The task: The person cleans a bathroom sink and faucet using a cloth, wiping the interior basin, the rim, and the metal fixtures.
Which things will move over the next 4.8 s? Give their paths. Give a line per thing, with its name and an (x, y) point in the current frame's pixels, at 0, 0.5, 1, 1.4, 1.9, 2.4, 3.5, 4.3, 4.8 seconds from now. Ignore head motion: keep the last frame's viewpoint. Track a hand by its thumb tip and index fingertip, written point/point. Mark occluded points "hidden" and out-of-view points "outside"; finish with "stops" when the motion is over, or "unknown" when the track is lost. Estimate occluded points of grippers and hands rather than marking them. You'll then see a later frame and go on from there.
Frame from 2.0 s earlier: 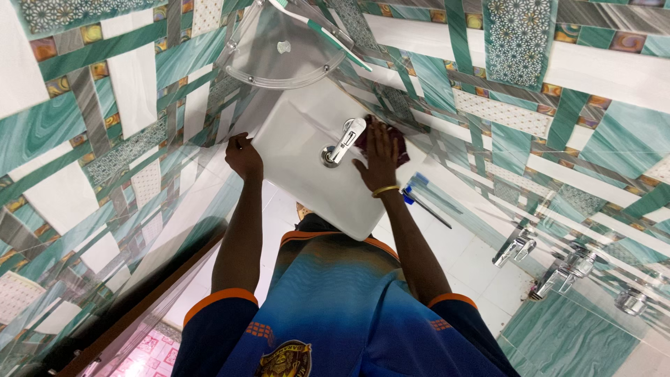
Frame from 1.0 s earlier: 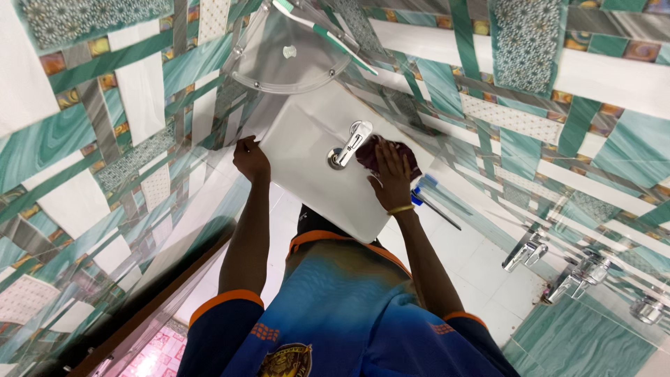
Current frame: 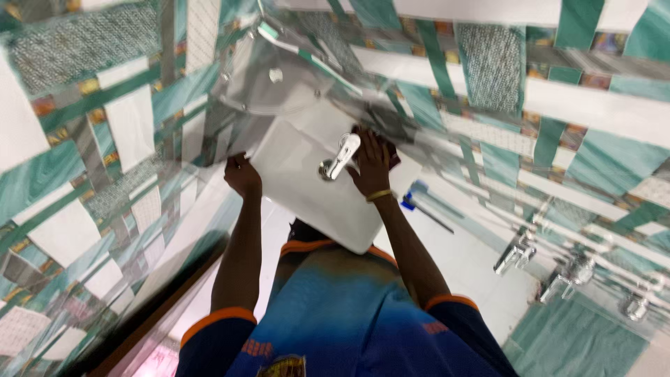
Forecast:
dark maroon cloth: (377, 149) (382, 160) (390, 166) (385, 180) (381, 191) (353, 223) (349, 212) (369, 195) (422, 209)
right hand: (347, 172)/(359, 142) (360, 186)/(375, 151) (371, 183)/(387, 156) (367, 198)/(381, 168) (366, 213)/(374, 183) (351, 241)/(347, 226) (354, 225)/(346, 210) (387, 210)/(378, 200) (433, 217)/(428, 209)

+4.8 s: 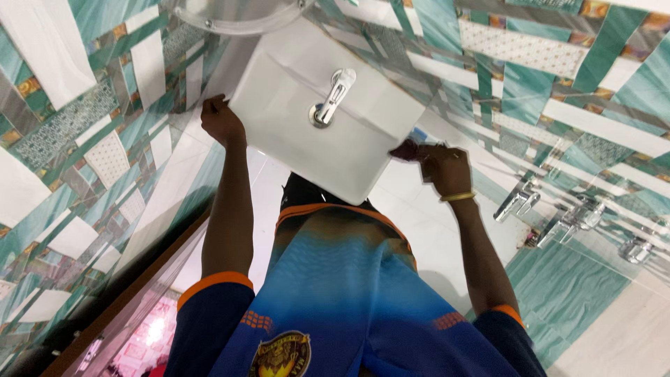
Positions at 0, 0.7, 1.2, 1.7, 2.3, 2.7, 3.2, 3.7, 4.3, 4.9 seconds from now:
dark maroon cloth: (411, 151) (322, 160) (422, 134) (435, 149) (413, 122) (368, 98) (367, 84) (386, 98) (381, 100) (341, 121)
left hand: (214, 102)/(225, 97) (212, 102)/(222, 97) (213, 100)/(223, 95) (212, 98)/(223, 95) (210, 98)/(221, 94) (210, 101)/(220, 96) (211, 102)/(221, 97) (206, 99)/(216, 97) (205, 102)/(215, 98) (247, 132)/(247, 127)
right hand: (424, 159)/(418, 151) (327, 176)/(328, 166) (430, 157)/(429, 150) (445, 154)/(447, 153) (418, 127)/(419, 131) (343, 122)/(343, 97) (342, 110)/(350, 78) (369, 118)/(381, 92) (372, 112)/(376, 91) (356, 129)/(358, 112)

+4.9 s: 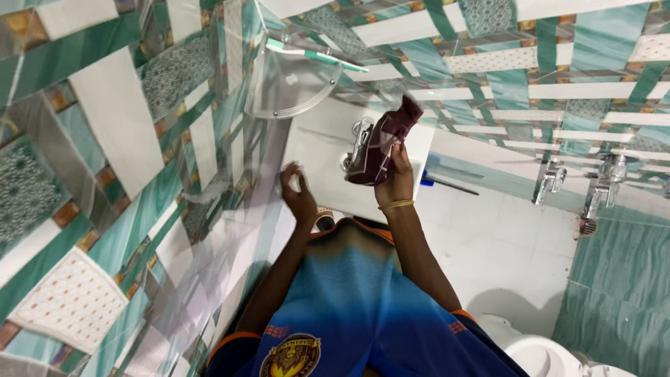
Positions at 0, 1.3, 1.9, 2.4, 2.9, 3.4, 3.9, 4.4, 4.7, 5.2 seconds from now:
dark maroon cloth: (381, 143) (318, 127) (325, 120) (307, 124) (302, 136) (284, 148) (288, 172) (343, 204) (338, 206) (311, 209)
left hand: (301, 175)/(300, 172) (312, 138)/(311, 127) (317, 131)/(316, 122) (299, 128)/(297, 119) (299, 134)/(292, 122) (288, 158)/(279, 153) (294, 175)/(284, 180) (353, 208)/(342, 209) (346, 225)/(350, 211) (314, 223)/(320, 212)
right hand: (396, 146)/(393, 133) (385, 188)/(382, 178) (402, 195)/(404, 188) (407, 193)/(406, 186) (414, 199)/(413, 191) (418, 179)/(414, 171) (425, 186)/(420, 180) (369, 223)/(360, 206) (357, 225)/(356, 209) (333, 227)/(326, 214)

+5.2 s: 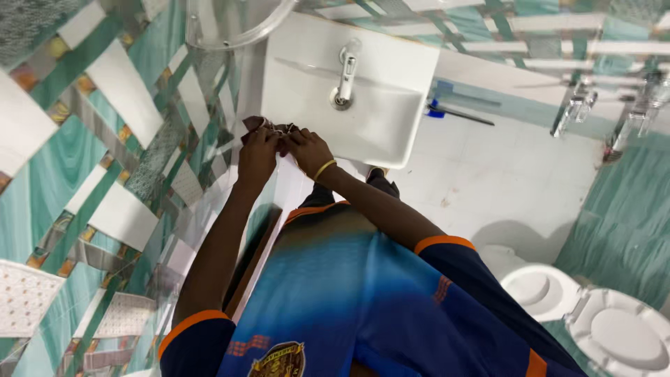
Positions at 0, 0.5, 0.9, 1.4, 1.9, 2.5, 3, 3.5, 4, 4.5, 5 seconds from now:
dark maroon cloth: (270, 133) (387, 153) (330, 141) (332, 140) (396, 130) (401, 130) (413, 98) (346, 111) (363, 118) (318, 98) (349, 114)
left hand: (274, 148)/(279, 136) (386, 167)/(385, 158) (324, 153)/(325, 142) (325, 153)/(330, 142) (394, 143)/(388, 135) (398, 143)/(389, 132) (404, 116)/(401, 103) (331, 127)/(329, 118) (358, 139)/(355, 138) (310, 115)/(309, 114) (340, 119)/(339, 116)
right hand: (297, 152)/(288, 138) (398, 170)/(393, 159) (339, 156)/(329, 142) (344, 155)/(331, 141) (404, 141)/(398, 133) (407, 140)/(404, 130) (414, 108)/(414, 98) (343, 126)/(338, 117) (367, 136)/(372, 131) (317, 115)/(319, 111) (346, 126)/(356, 120)

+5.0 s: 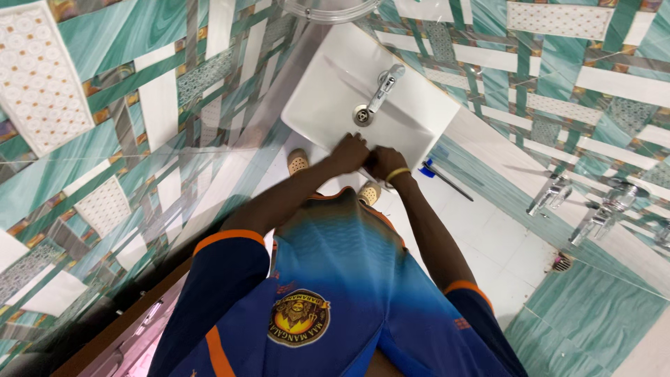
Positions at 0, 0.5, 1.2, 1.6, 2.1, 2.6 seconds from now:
dark maroon cloth: (368, 155) (369, 160) (323, 134) (378, 161) (388, 163) (403, 163)
left hand: (359, 157)/(358, 154) (368, 165)/(361, 156) (308, 140)/(310, 136) (370, 180)/(372, 180) (377, 178)/(376, 176) (395, 172)/(396, 164)
right hand: (364, 164)/(373, 162) (368, 166)/(375, 164) (319, 144)/(317, 139) (392, 180)/(389, 173) (387, 178)/(388, 179) (404, 170)/(402, 162)

